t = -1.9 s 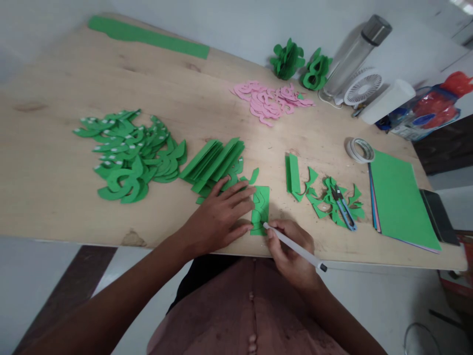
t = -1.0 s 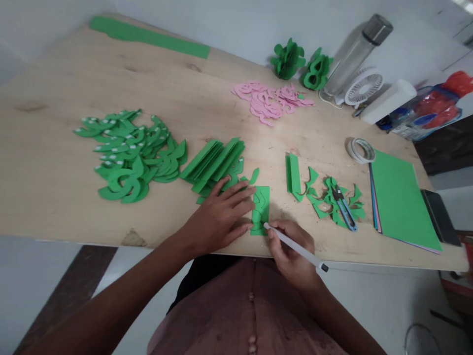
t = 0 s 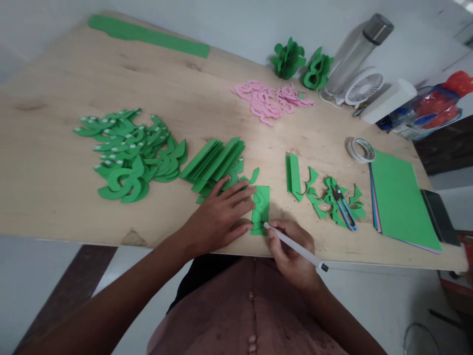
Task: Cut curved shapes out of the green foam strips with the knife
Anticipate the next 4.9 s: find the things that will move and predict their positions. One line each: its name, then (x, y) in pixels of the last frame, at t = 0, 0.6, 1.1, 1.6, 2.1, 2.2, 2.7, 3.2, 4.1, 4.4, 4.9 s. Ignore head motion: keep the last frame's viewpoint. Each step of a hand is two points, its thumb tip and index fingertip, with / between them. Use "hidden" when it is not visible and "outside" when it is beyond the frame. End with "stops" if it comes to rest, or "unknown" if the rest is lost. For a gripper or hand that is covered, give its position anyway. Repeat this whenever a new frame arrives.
white marker pen: (296, 247) (296, 246) (294, 246) (290, 245) (289, 240) (289, 240) (290, 239) (291, 239) (296, 237) (296, 236) (294, 233)

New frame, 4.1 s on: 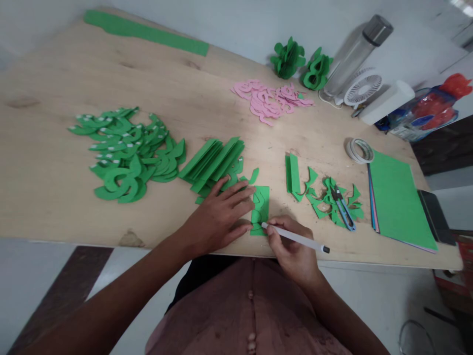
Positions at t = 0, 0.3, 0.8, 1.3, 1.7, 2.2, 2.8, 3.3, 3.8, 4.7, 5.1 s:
white marker pen: (296, 238) (296, 236) (294, 233) (293, 231) (295, 229) (295, 225) (296, 221) (296, 222) (295, 221) (296, 223) (294, 225)

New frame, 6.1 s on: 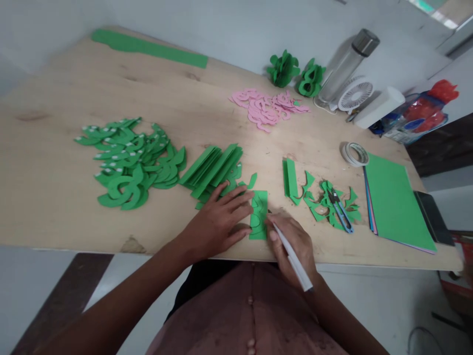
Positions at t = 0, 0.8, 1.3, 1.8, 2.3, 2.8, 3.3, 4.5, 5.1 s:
white marker pen: (292, 256) (279, 259) (284, 258) (279, 255) (287, 256) (288, 254) (288, 253) (310, 233) (298, 207)
green strip with traced outline: (259, 215) (258, 216) (258, 216) (259, 218) (262, 218) (263, 216) (249, 199) (240, 184) (240, 184)
curved green template cutout: (255, 216) (260, 216) (263, 216) (263, 217) (268, 217) (267, 219) (268, 212) stops
left hand: (248, 225)/(253, 215) (249, 210)/(249, 215) (252, 207)/(250, 215) (254, 211)/(252, 217) (254, 217)/(255, 218) (260, 238)/(262, 235) (248, 219)/(247, 220) (269, 236)/(276, 233) (269, 236)/(277, 234)
right hand: (273, 234)/(263, 220) (268, 236)/(259, 224) (274, 236)/(262, 221) (269, 237)/(258, 220) (277, 237)/(266, 224) (277, 237)/(268, 223) (279, 235)/(269, 221) (303, 214)/(300, 197) (290, 197)/(292, 185)

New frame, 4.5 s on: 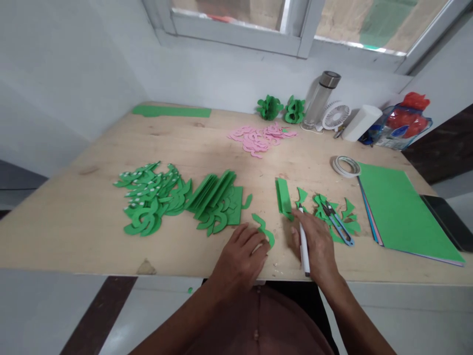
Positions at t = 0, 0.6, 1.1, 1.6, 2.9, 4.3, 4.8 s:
white marker pen: (304, 247) (291, 222) (289, 216) (308, 223) (285, 280) (271, 245) (268, 245)
plain folded green strip: (284, 196) (283, 195) (285, 193) (278, 200) (245, 255) stops
left hand: (264, 253)/(271, 249) (264, 252)/(272, 250) (263, 252)/(271, 252) (263, 234)/(269, 223) (232, 271)/(246, 268) stops
right hand: (295, 228)/(291, 212) (283, 213)/(284, 201) (297, 206)/(290, 198) (290, 204)/(291, 198) (271, 268)/(267, 257) (276, 230)/(265, 228) (269, 232)/(263, 227)

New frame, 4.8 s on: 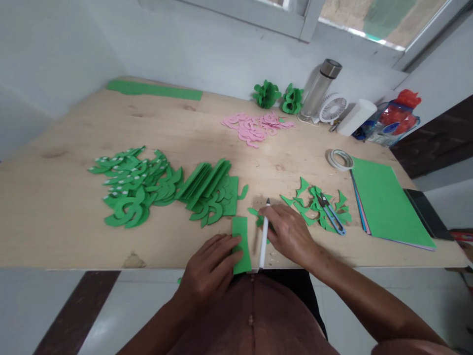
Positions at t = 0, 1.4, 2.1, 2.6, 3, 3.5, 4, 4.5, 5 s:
white marker pen: (265, 236) (264, 236) (275, 287) (272, 289) (270, 292) (274, 290) (279, 287) (282, 295) (311, 269)
curved green template cutout: (259, 220) (259, 219) (265, 235) (266, 244) (266, 243) (270, 244) (280, 249) (280, 248) (297, 231)
plain folded green strip: (241, 245) (241, 245) (241, 244) (241, 244) (241, 245) (241, 246) (241, 246) (247, 240) (263, 225)
left hand: (227, 260)/(242, 258) (227, 262)/(241, 259) (229, 261)/(243, 258) (229, 260)/(241, 257) (229, 261)/(242, 259) (229, 262)/(242, 259) (230, 261)/(242, 258) (234, 256)/(249, 253) (254, 239)/(266, 239)
right hand: (266, 223)/(259, 218) (269, 218)/(262, 220) (272, 268)/(263, 263) (270, 271)/(264, 272) (267, 270)/(260, 270) (271, 273)/(262, 272) (272, 270)/(265, 267) (279, 276)/(266, 272) (308, 245)/(300, 240)

